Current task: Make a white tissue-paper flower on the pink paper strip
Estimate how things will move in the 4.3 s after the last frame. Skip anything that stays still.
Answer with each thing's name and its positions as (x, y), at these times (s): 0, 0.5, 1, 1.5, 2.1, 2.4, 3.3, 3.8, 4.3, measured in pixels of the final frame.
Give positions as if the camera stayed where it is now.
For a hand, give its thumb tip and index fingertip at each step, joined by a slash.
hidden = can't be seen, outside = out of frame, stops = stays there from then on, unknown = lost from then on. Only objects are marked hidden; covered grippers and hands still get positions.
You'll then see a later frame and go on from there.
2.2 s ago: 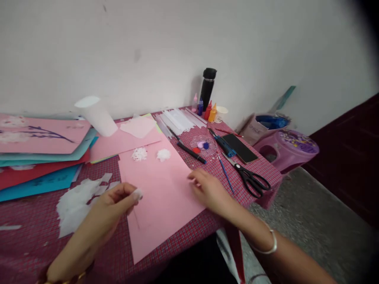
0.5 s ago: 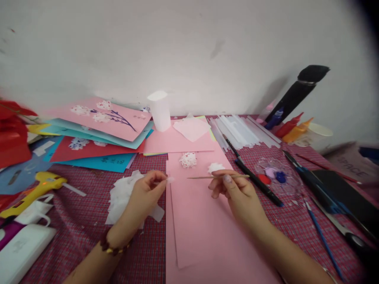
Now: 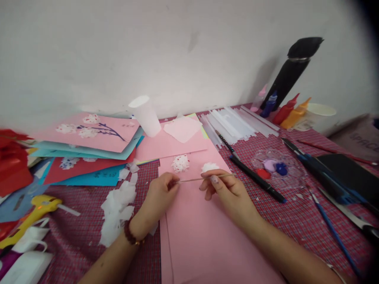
pointed wooden stick: (206, 177) (206, 175) (207, 177) (206, 177) (206, 177) (214, 175) (212, 177) (214, 181) (230, 178)
white tissue square: (180, 183) (185, 186) (187, 189) (185, 192) (185, 195) (186, 195) (185, 196) (185, 196) hidden
white tissue square: (153, 229) (153, 229) (153, 229) (153, 229) (153, 229) (153, 229) (153, 229) (152, 228) (188, 187)
left hand: (177, 184)/(179, 184) (179, 188)/(183, 192) (182, 189)/(186, 194) (183, 189)/(187, 194) (184, 189)/(189, 193) (180, 190)/(187, 192) (146, 218)/(152, 214) (147, 223)/(144, 224) (186, 184)/(189, 187)
right hand: (211, 177)/(203, 179) (211, 173)/(206, 176) (207, 173)/(203, 178) (207, 173)/(203, 179) (206, 172)/(203, 178) (214, 169)/(210, 176) (213, 172)/(209, 176) (217, 174)/(212, 177) (235, 170)/(227, 176)

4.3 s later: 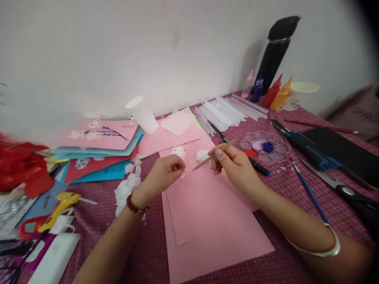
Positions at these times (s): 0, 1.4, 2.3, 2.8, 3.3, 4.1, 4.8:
pointed wooden stick: (214, 156) (201, 163) (207, 158) (202, 167) (198, 169) (200, 167) (185, 170)
white tissue square: (183, 170) (186, 175) (183, 176) (179, 180) (179, 180) hidden hidden
white tissue square: hidden hidden (142, 214) (142, 214) (138, 210) (173, 174) (173, 180)
left hand: (181, 170)/(184, 172) (180, 173)/(185, 179) (176, 168)/(183, 170) (134, 213)/(142, 209) (136, 204)/(134, 208) (170, 178)/(172, 180) (169, 182)/(170, 184)
right hand: (216, 149)/(212, 156) (201, 158)/(199, 163) (208, 152)/(206, 157) (202, 160)/(201, 166) (196, 163)/(198, 169) (198, 167)/(197, 169) (182, 173)/(180, 175)

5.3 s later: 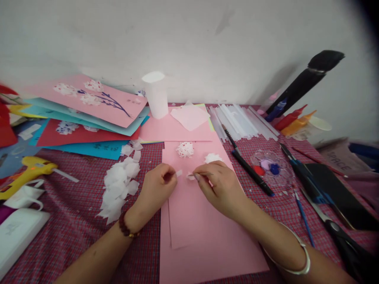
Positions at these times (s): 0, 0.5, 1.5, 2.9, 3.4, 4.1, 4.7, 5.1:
pointed wooden stick: (203, 173) (209, 166) (189, 161) (194, 157) (203, 165) (209, 174) (203, 175) (204, 171)
white tissue square: (179, 173) (185, 178) (186, 178) hidden hidden hidden hidden hidden
white tissue square: (133, 187) (133, 187) (133, 187) hidden (132, 188) (164, 174) (177, 169) (180, 176)
left hand: (173, 175)/(175, 179) (179, 183)/(182, 188) (180, 180)/(182, 185) (163, 166)/(168, 163) (125, 191)/(138, 184) (159, 172)/(159, 175) (173, 176)/(174, 178) (175, 179)/(177, 184)
right hand: (197, 175)/(194, 177) (205, 165)/(202, 168) (186, 160)/(185, 167) (195, 156)/(195, 161) (201, 158)/(199, 166) (207, 173)/(203, 175) (200, 175)/(195, 176) (202, 172)/(197, 177)

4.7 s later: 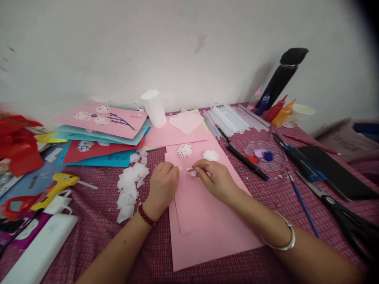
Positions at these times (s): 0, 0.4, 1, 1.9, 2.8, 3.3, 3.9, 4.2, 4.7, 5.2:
pointed wooden stick: (200, 168) (201, 165) (200, 163) (195, 165) (195, 170) (207, 160) (213, 156) (210, 158) stops
white tissue square: (179, 168) (183, 174) (188, 172) (184, 175) (184, 175) hidden hidden hidden hidden hidden
left hand: (177, 173)/(178, 176) (178, 177)/(180, 181) (184, 175)/(186, 179) (182, 180)/(183, 178) (176, 179)/(181, 177) (171, 179)/(177, 174) (175, 179)/(186, 174) stops
right hand: (198, 168)/(194, 170) (199, 166)/(196, 171) (200, 163)/(197, 166) (193, 165)/(191, 169) (189, 171)/(189, 176) (205, 155)/(204, 159) (212, 151)/(211, 156) (210, 152)/(209, 157) (208, 152)/(207, 157) (211, 151)/(210, 155)

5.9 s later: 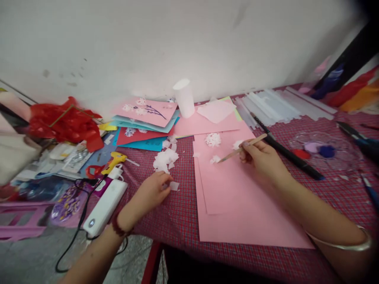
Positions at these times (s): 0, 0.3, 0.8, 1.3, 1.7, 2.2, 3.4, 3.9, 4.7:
pointed wooden stick: (242, 148) (242, 151) (237, 150) (236, 149) (239, 148) (231, 155) (244, 146) (238, 150) (238, 148)
white tissue square: (174, 186) (173, 186) (199, 154) (212, 160) (216, 160) (215, 159) hidden hidden hidden
white tissue square: (197, 155) (197, 155) (197, 155) (197, 155) (197, 155) (197, 155) (197, 155) (195, 150) (214, 161)
left hand: (169, 185)/(173, 183) (170, 187)/(171, 186) (195, 162)/(193, 161) (208, 163)/(211, 166) (209, 163)/(214, 159) (210, 162)/(215, 159) (192, 156)/(197, 153) (193, 149)/(192, 155) (210, 164)/(214, 165)
right hand: (241, 142)/(243, 148) (239, 144)/(243, 152) (237, 145)/(237, 151) (238, 145)/(238, 149) (241, 143)/(240, 148) (231, 155)/(228, 159) (245, 140)/(244, 146) (238, 143)/(239, 149) (240, 141)/(239, 146)

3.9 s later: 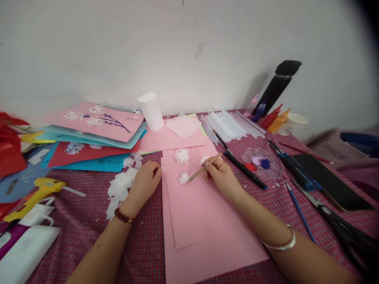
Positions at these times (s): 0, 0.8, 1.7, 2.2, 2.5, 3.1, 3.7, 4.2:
pointed wooden stick: (204, 168) (204, 165) (207, 164) (211, 163) (207, 169) (200, 176) (218, 159) (207, 169)
white tissue square: (163, 169) (182, 180) (187, 176) (184, 178) (183, 177) (184, 177) hidden hidden
left hand: (161, 168)/(159, 175) (179, 185)/(182, 185) (181, 183)/(185, 183) (180, 179)/(180, 182) (180, 179)/(180, 181) (179, 174)/(180, 170) (156, 159)/(156, 159) (119, 180)/(119, 182)
right hand: (204, 162)/(205, 166) (206, 159)/(205, 163) (210, 158)/(209, 163) (213, 158)/(211, 163) (207, 167)/(205, 170) (199, 176)/(195, 180) (222, 157)/(218, 159) (207, 163)/(204, 166)

